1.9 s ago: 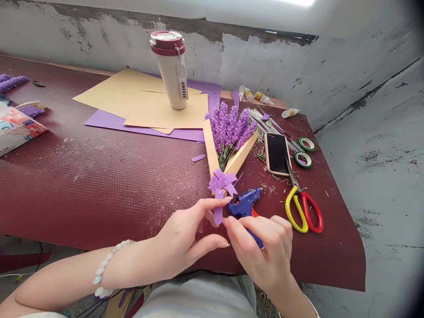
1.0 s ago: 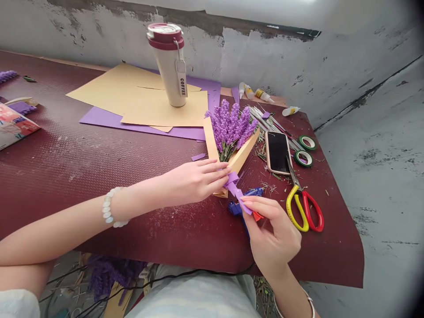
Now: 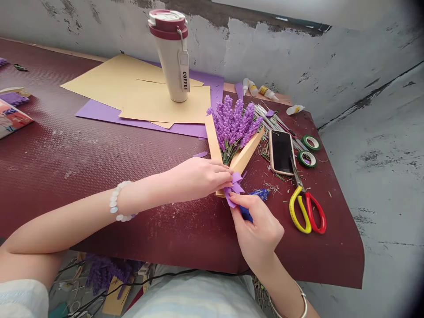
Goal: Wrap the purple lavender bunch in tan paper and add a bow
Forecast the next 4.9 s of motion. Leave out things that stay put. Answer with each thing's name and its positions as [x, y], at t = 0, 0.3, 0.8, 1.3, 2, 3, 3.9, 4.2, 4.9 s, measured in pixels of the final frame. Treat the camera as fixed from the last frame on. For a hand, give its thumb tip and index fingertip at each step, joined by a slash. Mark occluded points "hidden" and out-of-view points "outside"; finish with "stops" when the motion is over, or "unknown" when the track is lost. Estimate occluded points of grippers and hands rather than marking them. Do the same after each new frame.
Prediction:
purple paper bow: [234, 185] [233, 185] [227, 185] [225, 183] [228, 182] [226, 182] [228, 180] [225, 181] [224, 183]
left hand: [233, 184]/[229, 185] [225, 193]/[227, 190] [218, 190]/[224, 189] [219, 193]/[226, 190] [221, 183]/[222, 185] [216, 190]/[225, 189] [224, 188]/[220, 187] [225, 189]/[225, 177] [226, 189]/[222, 183]
right hand: [237, 200]/[230, 201] [237, 199]/[231, 200] [237, 189]/[231, 192] [231, 178]/[230, 182] [231, 188]/[234, 193] [231, 189]/[231, 191] [229, 182]/[236, 176] [229, 182]/[233, 176] [232, 185]/[229, 179]

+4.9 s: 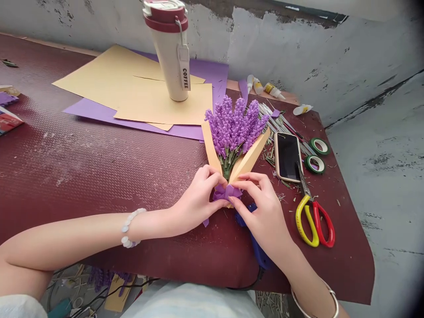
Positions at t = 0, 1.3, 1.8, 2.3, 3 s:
purple paper bow: [227, 193] [233, 200] stops
blue hot glue gun: [246, 215] [265, 221] [314, 212] [290, 224] [279, 224]
right hand: [235, 195]/[232, 189] [257, 228]/[268, 222] [279, 212]/[283, 213] [263, 227]/[264, 219] [265, 221]/[265, 239]

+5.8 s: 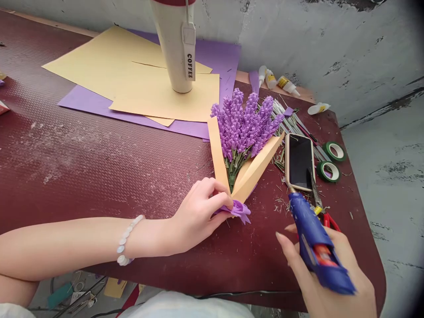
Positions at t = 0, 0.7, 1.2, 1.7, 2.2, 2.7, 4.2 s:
lavender bouquet in tan paper: [241, 141] [241, 141] [241, 141] [241, 141] [241, 141] [241, 141] [252, 148]
purple paper bow: [237, 209] [238, 208] [236, 207] [231, 207] [231, 204] [237, 205] [232, 201]
blue hot glue gun: [317, 246] [275, 232] stops
left hand: [230, 208]/[229, 210] [230, 207]/[230, 209] [232, 208]/[230, 209] [231, 208]/[230, 206] [231, 209]/[230, 200] [220, 188]/[225, 189] [241, 210]/[240, 187]
right hand: [280, 236]/[298, 229] [255, 232]/[239, 219] [245, 214]/[237, 204] [241, 205]/[238, 210] [241, 197]/[241, 191] [299, 192]/[293, 186] [247, 209]/[232, 194]

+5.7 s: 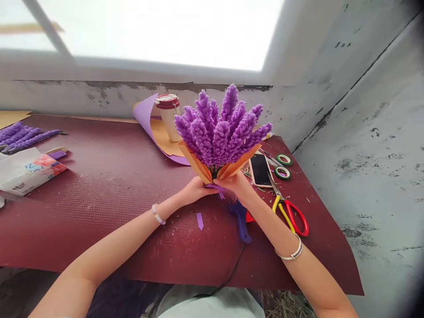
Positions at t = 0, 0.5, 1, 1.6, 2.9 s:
lavender bouquet in tan paper: [221, 141] [233, 146] [232, 150] [231, 162] [227, 170]
purple paper bow: [216, 188] [213, 194] [209, 201] [209, 204] [196, 198]
left hand: [220, 191]/[223, 182] [218, 199]/[220, 190] [216, 203]/[214, 198] [216, 205]/[219, 200] [205, 201]/[204, 200]
right hand: [215, 177]/[220, 171] [252, 105]/[248, 83] [240, 125]/[238, 120] [240, 138]/[238, 136] [222, 179]/[214, 177]

